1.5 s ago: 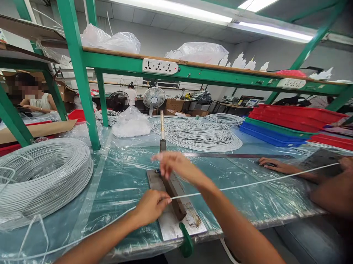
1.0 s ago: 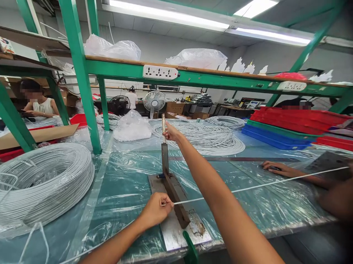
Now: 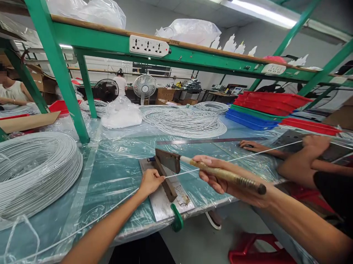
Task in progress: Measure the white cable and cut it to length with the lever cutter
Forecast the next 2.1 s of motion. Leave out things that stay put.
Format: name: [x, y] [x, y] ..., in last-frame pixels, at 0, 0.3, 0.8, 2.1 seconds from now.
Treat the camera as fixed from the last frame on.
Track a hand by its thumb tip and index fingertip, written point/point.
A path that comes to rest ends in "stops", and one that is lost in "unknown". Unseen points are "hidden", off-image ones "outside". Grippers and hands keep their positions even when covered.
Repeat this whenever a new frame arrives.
cutter lever with brass handle: [207, 168] [204, 193] [201, 194] [161, 113]
white cable: [164, 177] [164, 178] [165, 178] [164, 192]
left hand: [165, 177]/[158, 181] [164, 177]/[159, 181] [164, 177]/[158, 180] [169, 191]/[169, 204]
right hand: [199, 161]/[193, 161] [202, 197]/[195, 189] [195, 201]/[195, 202] [169, 97]/[156, 107]

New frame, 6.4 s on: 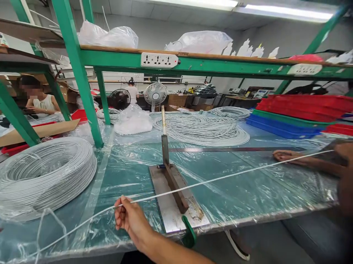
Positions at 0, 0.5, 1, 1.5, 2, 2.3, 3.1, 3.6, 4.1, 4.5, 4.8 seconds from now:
cutter lever with brass handle: [164, 125] [164, 125] [164, 125] [165, 123] [171, 121] [180, 121] [217, 205] [214, 207] [211, 221] [200, 134] [170, 120]
white cable: [124, 204] [174, 197] [176, 189] [175, 188] [175, 189] [175, 185] [176, 186] [176, 186] [169, 180] [171, 195] [174, 208]
right hand: [125, 191]/[118, 203] [121, 204]/[120, 225] unknown

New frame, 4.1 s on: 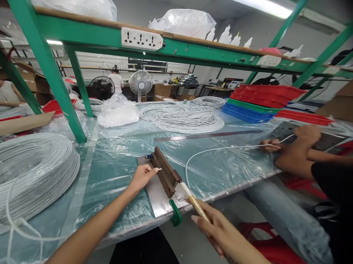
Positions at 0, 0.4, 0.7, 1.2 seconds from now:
cutter lever with brass handle: [194, 202] [185, 122] [156, 109] [151, 110]
white cable: [156, 170] [158, 185] [162, 196] [137, 173]
left hand: [160, 168]/[149, 175] [160, 183]/[159, 197] [163, 196]/[162, 211] [139, 175]/[145, 188]
right hand: [189, 215]/[186, 203] [202, 101]/[178, 118] [162, 90]/[152, 102] [141, 125]/[139, 117]

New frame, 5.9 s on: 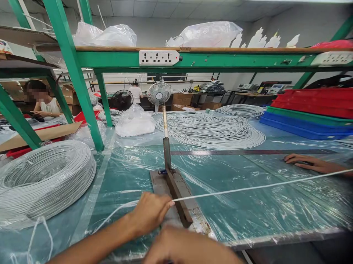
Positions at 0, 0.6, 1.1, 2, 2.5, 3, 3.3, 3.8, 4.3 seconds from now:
cutter lever with brass handle: [165, 126] [165, 125] [182, 123] [218, 224] [213, 242] [189, 154] [179, 118] [164, 122] [163, 127]
white cable: [173, 201] [170, 200] [175, 196] [176, 196] [175, 196] [162, 201] [160, 203] [144, 197] [136, 182]
left hand: [171, 204]/[171, 210] [173, 201]/[170, 204] [177, 194]/[165, 198] [175, 195]/[166, 199] [174, 195]/[164, 199] [168, 201]/[163, 208] [159, 202]/[164, 219] [144, 196]/[150, 213] [138, 180]/[151, 199]

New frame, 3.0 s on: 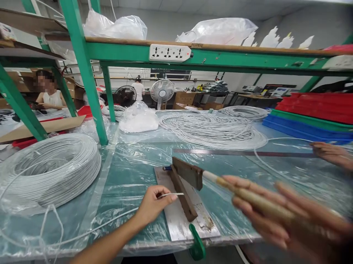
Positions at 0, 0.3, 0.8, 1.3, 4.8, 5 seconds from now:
cutter lever with brass handle: [198, 151] [189, 114] [172, 118] [172, 123] stops
white cable: [171, 194] [170, 196] [154, 190] [151, 175] [118, 207] [144, 204]
left hand: [178, 195]/[171, 201] [170, 195]/[172, 211] [155, 189]/[159, 205] [154, 172]/[165, 191] [103, 197]/[106, 193] [172, 214]/[172, 192]

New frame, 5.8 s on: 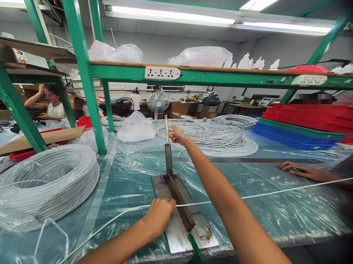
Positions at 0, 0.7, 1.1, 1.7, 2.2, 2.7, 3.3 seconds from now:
cutter lever with brass handle: [167, 133] [201, 148] [223, 223] [225, 230] [226, 222] [174, 130] [168, 132]
white cable: [175, 206] [179, 198] [179, 198] [181, 198] [174, 203] [172, 219] [142, 189]
left hand: [168, 209]/[175, 213] [180, 197]/[170, 202] [178, 197]/[170, 201] [179, 197]/[169, 200] [180, 203]/[172, 208] [170, 216]/[170, 234] [142, 189]/[146, 209]
right hand: [168, 127]/[166, 130] [205, 135]/[193, 147] [225, 228]/[216, 212] [220, 243]/[217, 240] [234, 230]/[215, 208] [183, 111]/[170, 121] [162, 152]/[156, 153]

